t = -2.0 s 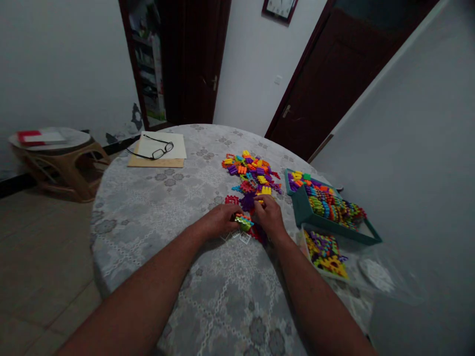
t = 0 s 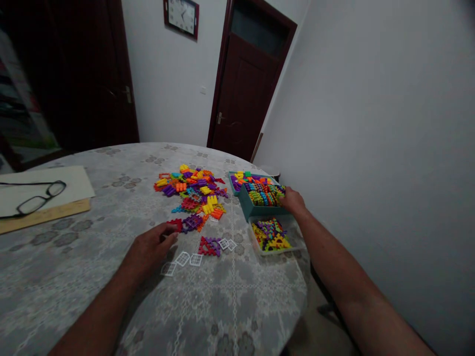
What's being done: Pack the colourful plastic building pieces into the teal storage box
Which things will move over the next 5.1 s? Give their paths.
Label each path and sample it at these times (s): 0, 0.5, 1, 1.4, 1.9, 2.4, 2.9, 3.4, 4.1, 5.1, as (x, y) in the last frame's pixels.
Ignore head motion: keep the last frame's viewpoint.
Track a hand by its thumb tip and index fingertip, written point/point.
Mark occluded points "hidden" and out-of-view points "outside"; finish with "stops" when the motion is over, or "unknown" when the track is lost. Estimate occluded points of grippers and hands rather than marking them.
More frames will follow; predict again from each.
stack of red and purple square pieces: (186, 224) (186, 224) (186, 224) (186, 224) (186, 224) (186, 224) (184, 234) (181, 230) (178, 232) (176, 232)
left hand: (179, 233)/(178, 233) (179, 235)/(179, 234) (179, 236)/(179, 234) (179, 236)/(179, 235) (172, 232)/(175, 231) (174, 244)/(181, 234) (182, 249)/(179, 244) (170, 246)/(177, 218) (166, 239)/(173, 221) (170, 238)/(178, 226)

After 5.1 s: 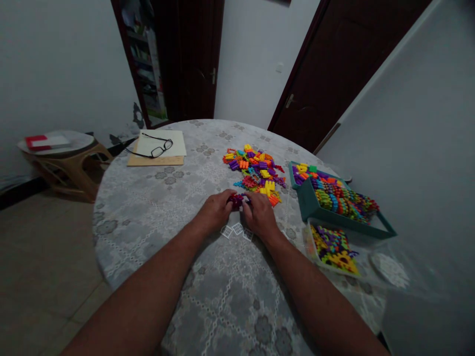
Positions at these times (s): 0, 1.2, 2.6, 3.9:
stack of red and purple square pieces: (237, 201) (241, 206) (238, 208) (243, 213)
left hand: (230, 203)/(238, 196) (234, 208)/(238, 198) (239, 215)/(242, 214) (238, 217)/(245, 204)
right hand: (244, 205)/(243, 195) (249, 207)/(242, 203) (253, 206)/(250, 192) (258, 209)/(252, 202)

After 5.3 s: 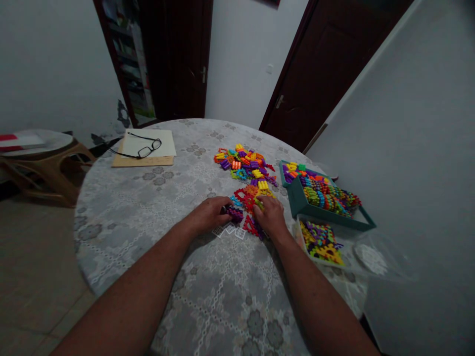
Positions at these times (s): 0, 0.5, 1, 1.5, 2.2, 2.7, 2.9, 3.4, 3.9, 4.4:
stack of red and purple square pieces: (235, 213) (234, 213) (236, 212) (230, 208) (358, 199) (355, 205) (355, 205) (359, 208) (360, 212) (360, 212)
left hand: (230, 218)/(233, 212) (230, 218)/(234, 212) (229, 218)/(236, 209) (233, 216)/(236, 206) (239, 211)/(235, 205) (236, 210)/(233, 205) (236, 209)/(232, 205) (229, 205)/(226, 203) (223, 202)/(221, 198) (226, 206)/(226, 202)
right hand: (256, 205)/(256, 198) (255, 202)/(252, 200) (243, 211)/(237, 208) (233, 216)/(231, 203) (360, 198)/(361, 197) (354, 207)/(359, 205) (351, 207)/(361, 203) (365, 198)/(369, 199) (277, 239)/(270, 228) (255, 230)/(255, 222)

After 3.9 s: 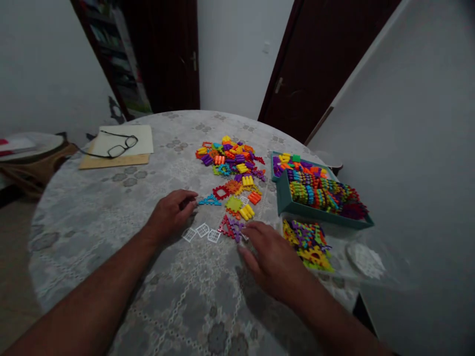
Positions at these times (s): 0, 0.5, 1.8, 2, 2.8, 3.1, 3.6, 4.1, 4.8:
left hand: (197, 203)/(198, 198) (201, 208)/(203, 202) (221, 230)/(228, 224) (223, 234)/(226, 225) (224, 237)/(219, 233) (225, 235)/(218, 231) (222, 237)/(223, 230) (222, 232)/(223, 230) (221, 239)/(223, 234)
right hand: (249, 247)/(243, 234) (233, 232)/(235, 224) unknown

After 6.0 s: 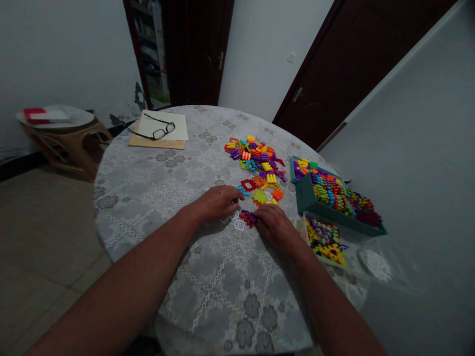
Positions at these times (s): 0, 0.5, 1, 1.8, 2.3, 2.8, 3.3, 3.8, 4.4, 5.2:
bunch of red and purple triangle pieces: (249, 219) (247, 210) (238, 200) stops
yellow ridged piece: hidden hidden (271, 204) (282, 201) (298, 180) hidden hidden hidden hidden hidden
lime green square piece: (260, 197) (260, 197) (260, 197) (260, 197) (260, 197) (260, 197) (259, 194) (320, 183) (364, 208) (361, 213)
left hand: (235, 205)/(243, 201) (240, 215)/(246, 209) (235, 202)/(233, 203) stops
right hand: (257, 222)/(251, 216) (254, 216)/(249, 212) (273, 205)/(270, 196) (284, 207)/(282, 194) (304, 181)/(298, 172) (286, 178)/(283, 173) (258, 197)/(257, 195) (324, 186)/(321, 185) (369, 212)/(365, 207) (375, 212)/(373, 208)

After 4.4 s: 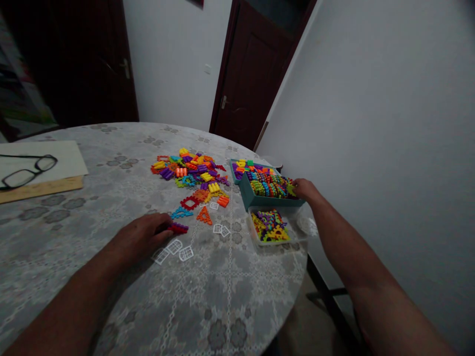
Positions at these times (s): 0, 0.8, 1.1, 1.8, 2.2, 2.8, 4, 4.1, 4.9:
bunch of red and purple triangle pieces: (178, 227) (178, 228) (179, 229) (181, 231) (179, 228) (178, 231) (179, 227) (179, 227) (280, 227)
orange triangle piece: (204, 216) (204, 216) (204, 216) (203, 218) (181, 225) hidden hidden hidden hidden
left hand: (174, 234)/(173, 233) (175, 232)/(174, 233) (176, 232)/(174, 233) (175, 235)/(175, 234) (171, 236)/(175, 231) (172, 237)/(168, 234) (177, 234)/(178, 225) (179, 233)/(179, 226) (165, 218)/(166, 218)
right hand: (295, 191)/(292, 187) (298, 190)/(296, 187) (278, 187)/(276, 186) (207, 219)/(209, 217) (192, 229)/(187, 226) (191, 225)/(180, 221) (184, 237)/(178, 224) (182, 236)/(179, 227) (286, 231)/(280, 226)

